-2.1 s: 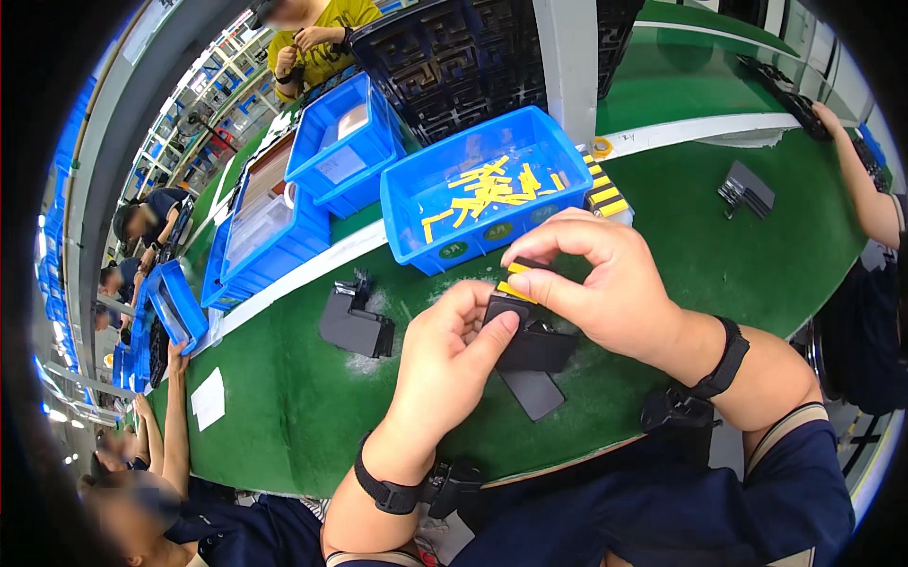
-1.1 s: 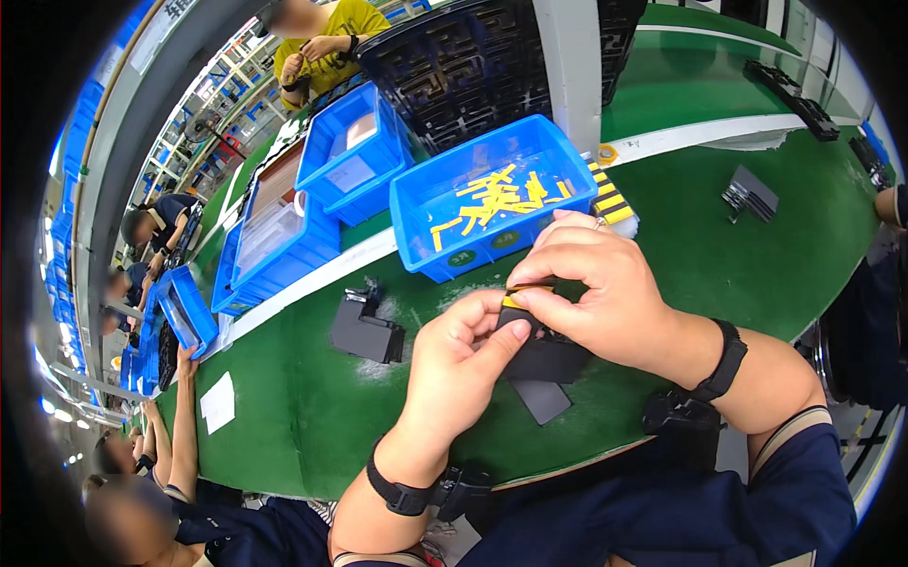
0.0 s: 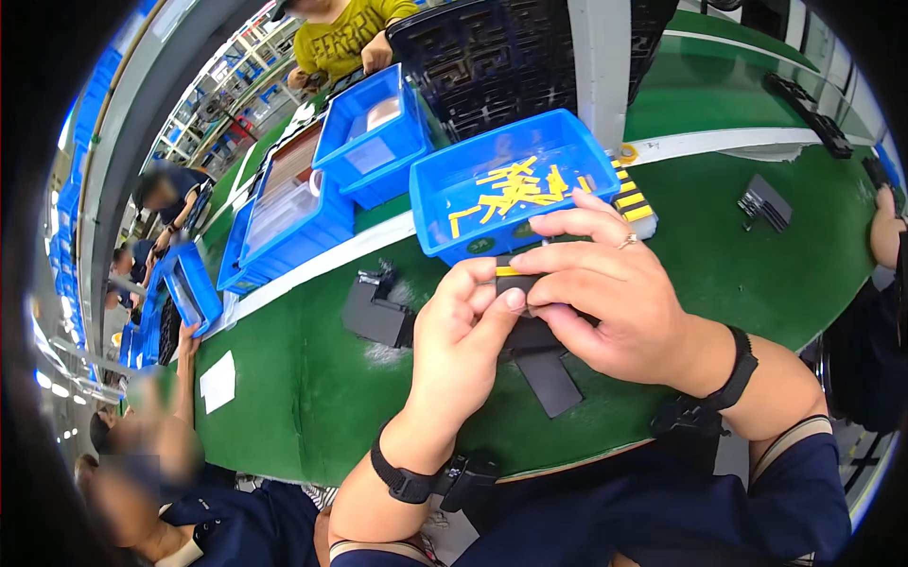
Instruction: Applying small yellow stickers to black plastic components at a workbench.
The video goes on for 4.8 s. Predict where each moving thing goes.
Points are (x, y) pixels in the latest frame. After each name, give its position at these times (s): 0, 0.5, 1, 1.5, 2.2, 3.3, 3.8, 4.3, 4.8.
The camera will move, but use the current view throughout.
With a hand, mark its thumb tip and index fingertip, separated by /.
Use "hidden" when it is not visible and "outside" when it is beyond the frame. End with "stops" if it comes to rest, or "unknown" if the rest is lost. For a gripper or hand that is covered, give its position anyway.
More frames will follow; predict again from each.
black L-shaped plastic component: (528, 320) (552, 318) (548, 317) (547, 314) hidden (381, 312) stops
small yellow sticker strip: (509, 271) (527, 278) (526, 278) hidden hidden hidden hidden hidden hidden
small yellow sticker strip: hidden hidden hidden hidden hidden (526, 296) (536, 302) (535, 304) (543, 270)
left hand: (518, 291)/(513, 262) (534, 299)/(523, 256) (536, 301)/(523, 273) (519, 296)/(517, 268) unknown
right hand: (553, 300)/(548, 295) (570, 271)/(570, 267) (563, 277)/(563, 268) (572, 228)/(551, 193) (562, 249)/(548, 243) (543, 302)/(516, 242) (546, 286)/(545, 283) (540, 291)/(541, 289) (554, 260)/(549, 253)

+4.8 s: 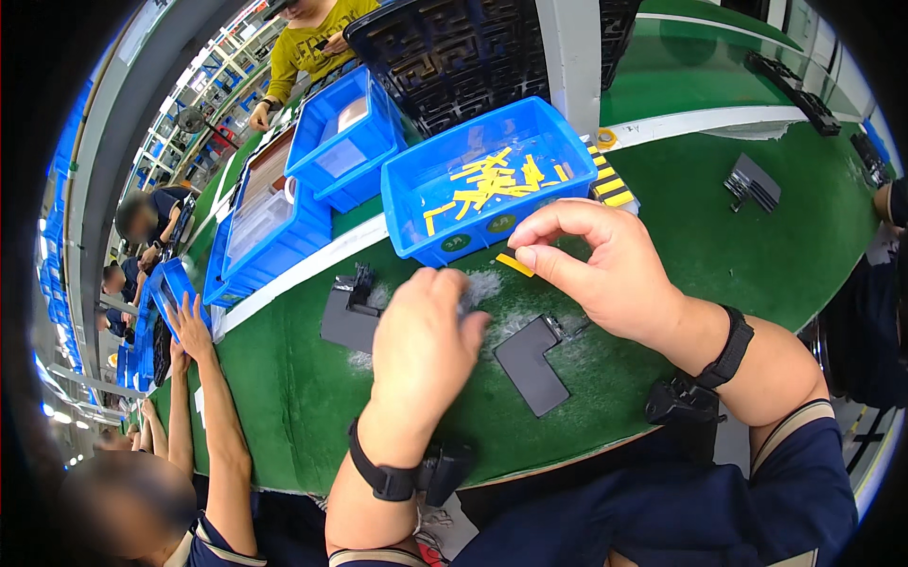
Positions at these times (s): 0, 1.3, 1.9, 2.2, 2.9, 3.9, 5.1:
black L-shaped plastic component: (531, 364) (530, 339) (524, 323) (518, 324) (526, 315) stops
small yellow sticker strip: (515, 265) (511, 288) (499, 279) (494, 274) (496, 272) hidden hidden
left hand: (482, 329)/(467, 293) (510, 310)/(508, 280) (496, 302)/(489, 270) (492, 301)/(486, 266) (496, 299)/(495, 261) stops
right hand: (526, 254)/(521, 247) (527, 279)/(531, 268) (533, 287)/(538, 276) (532, 282)/(537, 278) (543, 261)/(542, 249) (555, 218)/(538, 186) (535, 242)/(528, 240)

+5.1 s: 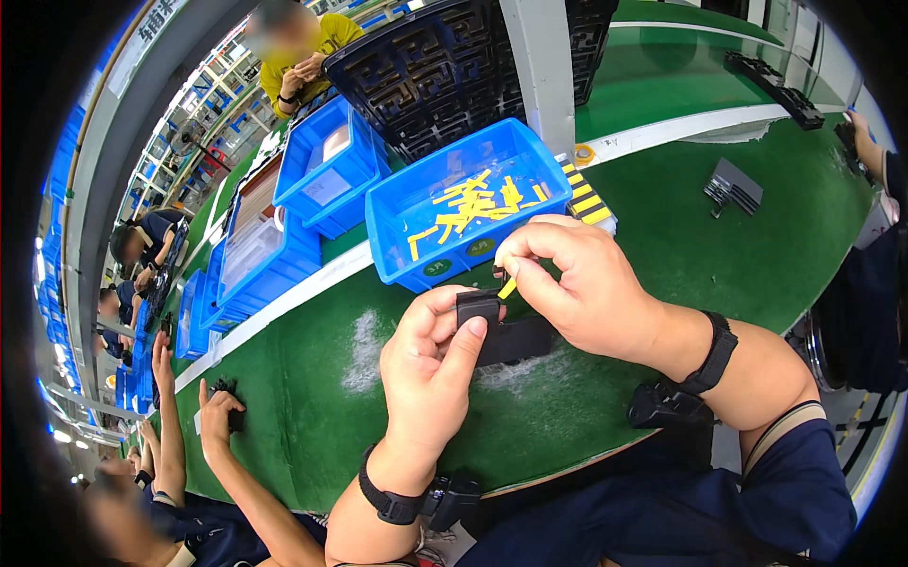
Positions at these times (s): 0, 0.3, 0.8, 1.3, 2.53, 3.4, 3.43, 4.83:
black L-shaped plastic component: (504, 335) (408, 331) (344, 351) (344, 351) hidden hidden hidden hidden
small yellow sticker strip: (508, 288) (509, 279) (496, 352) (498, 351) hidden hidden hidden hidden
left hand: (479, 319)/(473, 290) (382, 306)/(378, 280) (462, 309)/(448, 270) (443, 305)/(441, 282) (401, 309)/(400, 272) (456, 309)/(459, 295) (470, 312)/(476, 297) (640, 401)/(644, 363)
right hand: (511, 265)/(503, 263) (515, 254)/(499, 242) (492, 329)/(446, 283) (496, 330)/(446, 279) (515, 240)/(517, 221) unknown

